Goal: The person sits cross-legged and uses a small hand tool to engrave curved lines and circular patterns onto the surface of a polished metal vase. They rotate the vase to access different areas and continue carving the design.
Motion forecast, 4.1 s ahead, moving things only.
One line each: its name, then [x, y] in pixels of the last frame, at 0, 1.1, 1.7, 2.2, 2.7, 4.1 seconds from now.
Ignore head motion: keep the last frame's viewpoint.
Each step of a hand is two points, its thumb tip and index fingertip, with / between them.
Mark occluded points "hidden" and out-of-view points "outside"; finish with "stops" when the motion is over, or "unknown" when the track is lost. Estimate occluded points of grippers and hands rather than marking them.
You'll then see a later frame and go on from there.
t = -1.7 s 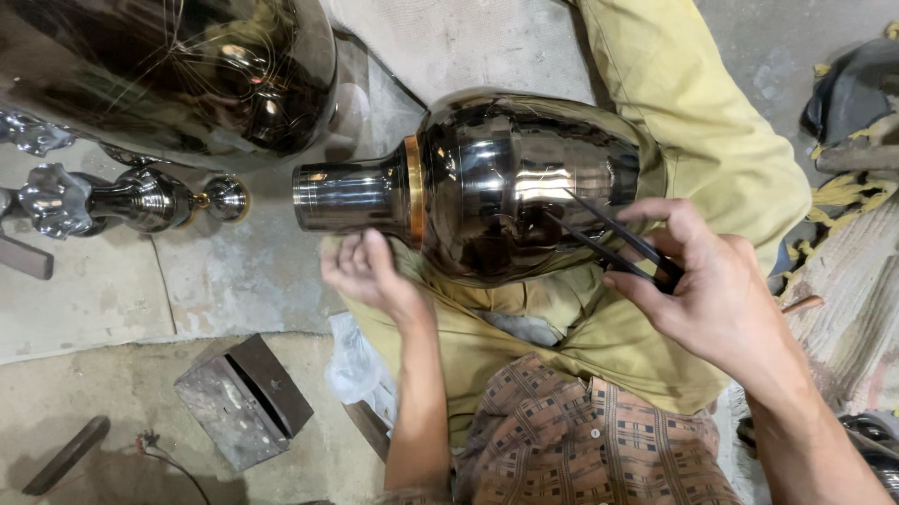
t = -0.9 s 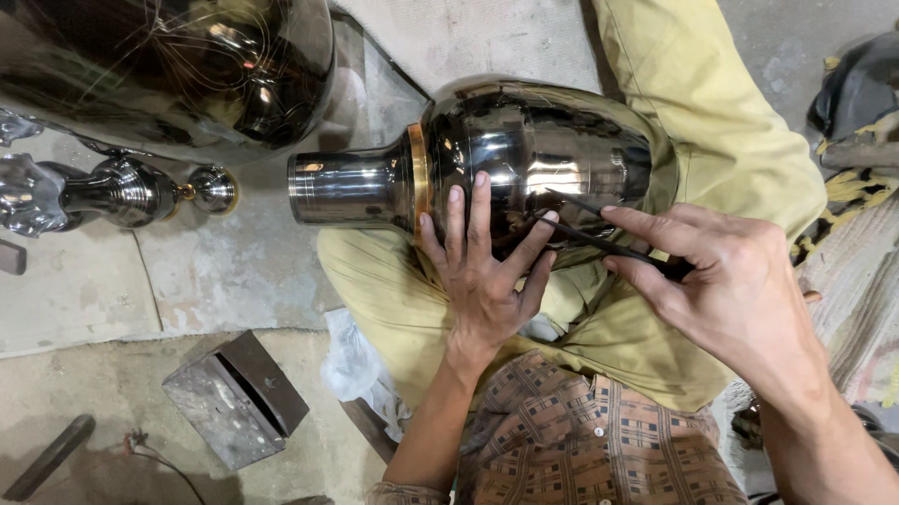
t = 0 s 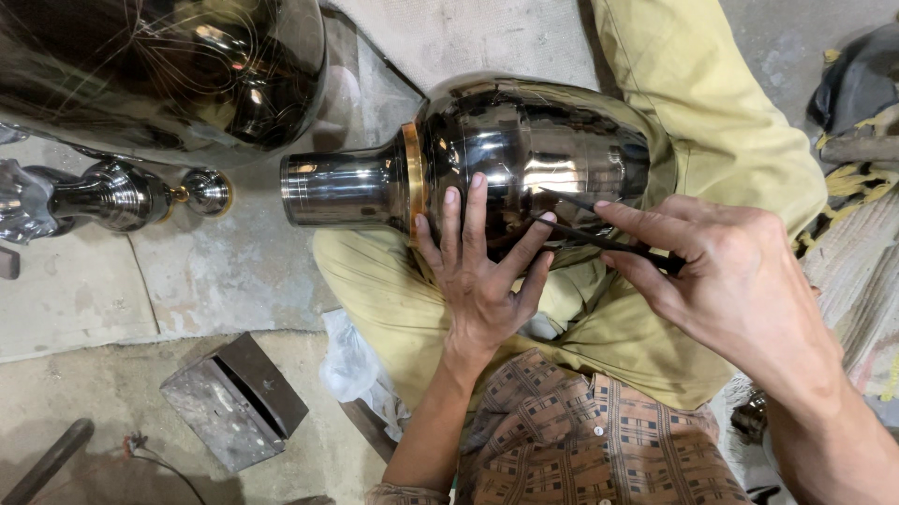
black metal divider compass: [615, 234] [608, 227] [605, 222] [601, 219] [596, 218] [572, 223]
left hand: [552, 250]/[551, 218] [551, 253]/[550, 220] [552, 252]/[549, 219] [550, 252]/[547, 219] [550, 251]/[545, 219] [312, 223]/[287, 199]
right hand: [616, 261]/[605, 209] [616, 258]/[615, 212] [622, 244]/[604, 195] [619, 238]/[598, 195] [609, 230]/[593, 193] [628, 248]/[545, 213]

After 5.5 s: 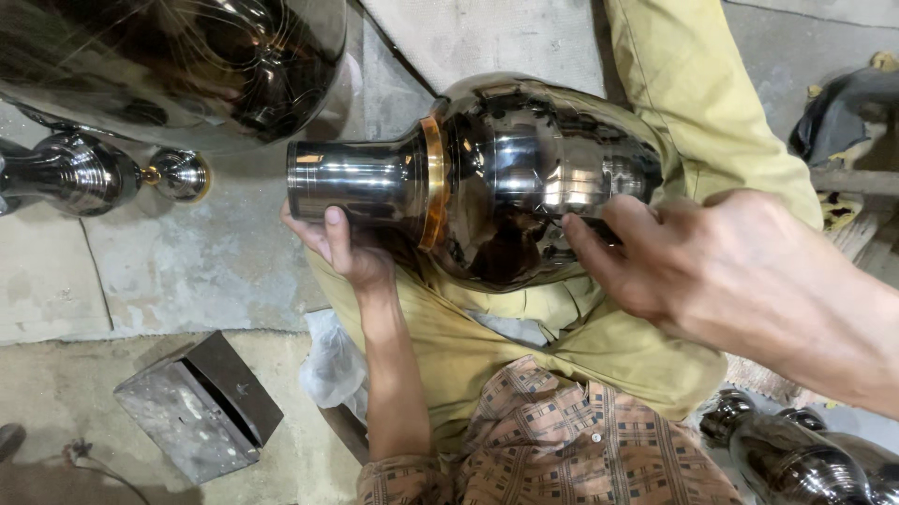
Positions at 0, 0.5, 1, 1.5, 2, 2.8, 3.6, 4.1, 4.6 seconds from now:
black metal divider compass: [597, 227] [627, 210] [621, 241] [604, 252] [595, 250] [661, 273] [628, 239] [625, 224] [625, 218]
left hand: [335, 210]/[308, 185] [333, 206]/[305, 180] [336, 211]/[306, 182] [335, 208]/[305, 183] [335, 208]/[294, 178] [320, 178]/[318, 162] [494, 269]/[466, 261] [565, 261]/[555, 216] [568, 258]/[554, 214]
right hand: [660, 248]/[577, 216] [665, 234]/[609, 189] [653, 262]/[610, 206] [629, 275]/[611, 212] [607, 267]/[614, 251] [650, 296]/[659, 234] [624, 261]/[637, 209] [624, 251]/[629, 196] [625, 248]/[626, 188]

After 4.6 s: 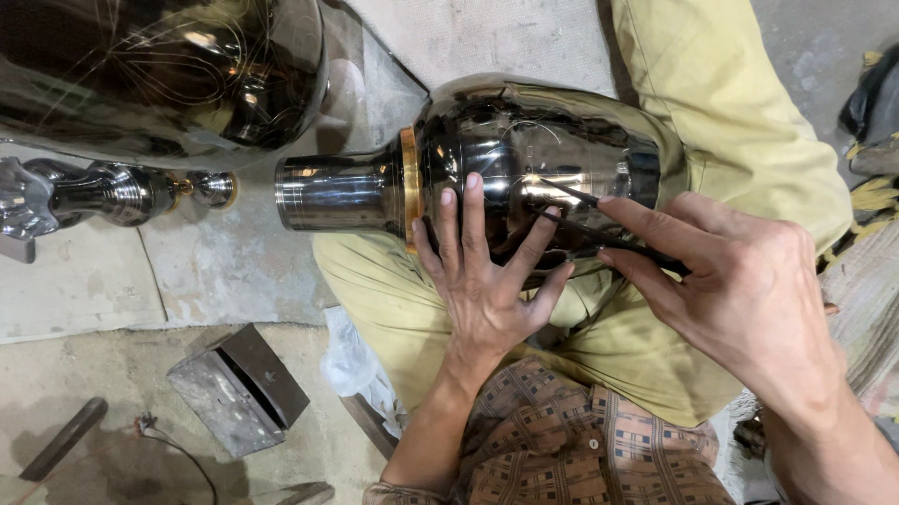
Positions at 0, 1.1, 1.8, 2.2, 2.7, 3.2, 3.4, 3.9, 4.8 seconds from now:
black metal divider compass: [615, 230] [605, 245] [606, 243] [603, 244] [601, 242] stops
left hand: [570, 263]/[551, 219] [529, 248]/[483, 224] [529, 241]/[485, 223] [527, 240]/[485, 222] [524, 250]/[485, 218] [532, 240]/[485, 213] stops
right hand: [616, 262]/[616, 199] [667, 273]/[575, 248] [670, 276]/[583, 249] [671, 274]/[586, 246] [667, 279]/[588, 245] [670, 276]/[589, 245] [670, 274]/[586, 238] [666, 276]/[593, 240] [675, 278]/[591, 244]

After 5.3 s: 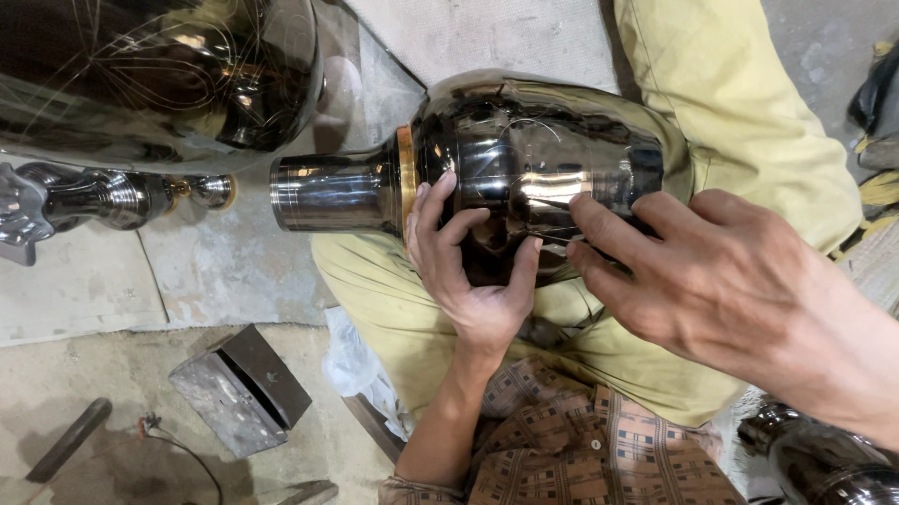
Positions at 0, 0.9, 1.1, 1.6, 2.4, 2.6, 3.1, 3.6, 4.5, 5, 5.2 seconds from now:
dark polished metal vase with gold neck band: [486, 178] [485, 184] [484, 190] [492, 185] [471, 201] stops
black metal divider compass: [596, 238] [565, 213] [541, 226] hidden hidden hidden hidden [538, 226] [558, 230] [571, 217] [557, 221]
left hand: [533, 236]/[480, 210] [504, 247]/[460, 221] [386, 235]/[352, 238] [329, 214]/[325, 180] [521, 252]/[502, 211] [529, 222]/[521, 208] [528, 201]/[527, 212] [472, 244]/[446, 151] [463, 238]/[435, 144] stops
right hand: [681, 278]/[588, 241] [591, 241]/[587, 226] [573, 240]/[562, 221] [559, 237]/[564, 254] [496, 208]/[461, 133] [519, 215]/[449, 94] [499, 237]/[534, 178] [549, 245]/[564, 228] [567, 256]/[547, 217] [579, 242]/[611, 235] [635, 203]/[649, 231]

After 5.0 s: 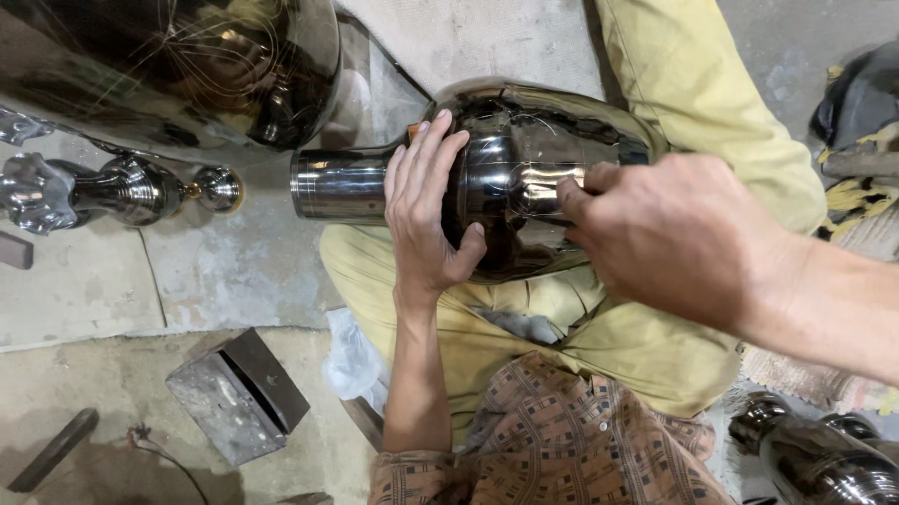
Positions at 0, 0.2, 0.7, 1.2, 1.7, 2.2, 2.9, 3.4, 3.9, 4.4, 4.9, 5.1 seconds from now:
black metal divider compass: [584, 194] [571, 197] hidden hidden hidden [648, 260] [639, 238] [620, 233] [613, 233] stops
left hand: [485, 212]/[460, 132] [484, 214]/[459, 132] [486, 215]/[460, 132] [486, 213]/[457, 129] [360, 209]/[333, 188] [318, 192]/[305, 163] [312, 176]/[303, 180] [511, 229]/[439, 198] [546, 214]/[462, 159] stops
right hand: [594, 213]/[620, 210] [643, 175]/[656, 203] [611, 169]/[645, 180] [612, 155]/[649, 168] [634, 160]/[587, 170] [649, 289]/[635, 244] [623, 268]/[638, 208] [620, 254]/[623, 205] [615, 262]/[613, 212] [614, 262]/[610, 210] [619, 266]/[612, 209] [619, 258]/[609, 208]

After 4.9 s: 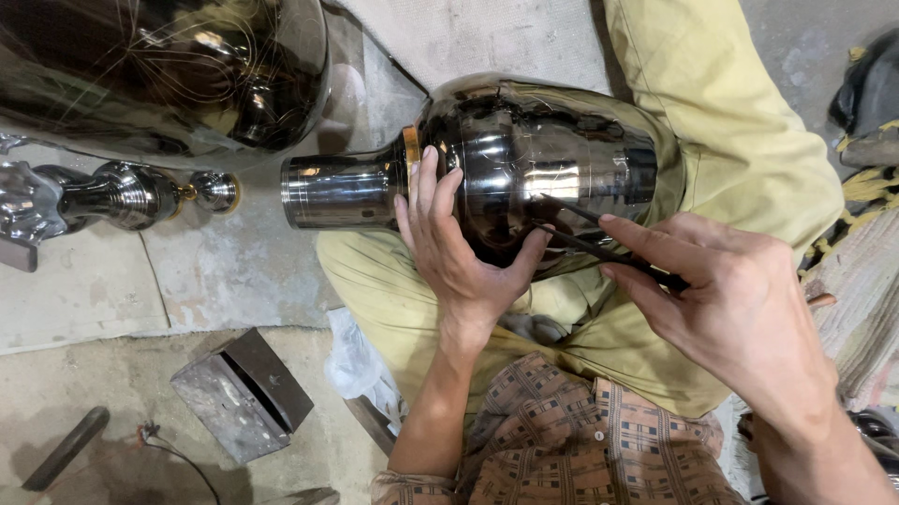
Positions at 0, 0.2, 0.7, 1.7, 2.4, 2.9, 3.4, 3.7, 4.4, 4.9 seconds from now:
dark polished metal vase with gold neck band: [490, 180] [489, 180] [489, 178] [487, 181] [483, 188] [485, 191] [488, 192] [485, 191] stops
black metal divider compass: [611, 243] [610, 241] [601, 228] [576, 221] hidden hidden hidden hidden [590, 214] [581, 209]
left hand: [541, 224]/[454, 170] [543, 224]/[456, 170] [542, 221]/[452, 169] [544, 221]/[449, 170] [527, 213]/[450, 166] [554, 234]/[522, 165] [544, 227]/[552, 217] [545, 220]/[570, 206] [521, 258]/[459, 156] [520, 257]/[462, 160]
right hand: [618, 278]/[612, 220] [618, 271]/[608, 219] [612, 253]/[600, 200] [609, 222]/[590, 206] [566, 207]/[564, 196] [567, 222]/[555, 196] [504, 388]/[429, 258] [513, 300]/[495, 219] [635, 234]/[553, 199] [628, 201]/[552, 190]

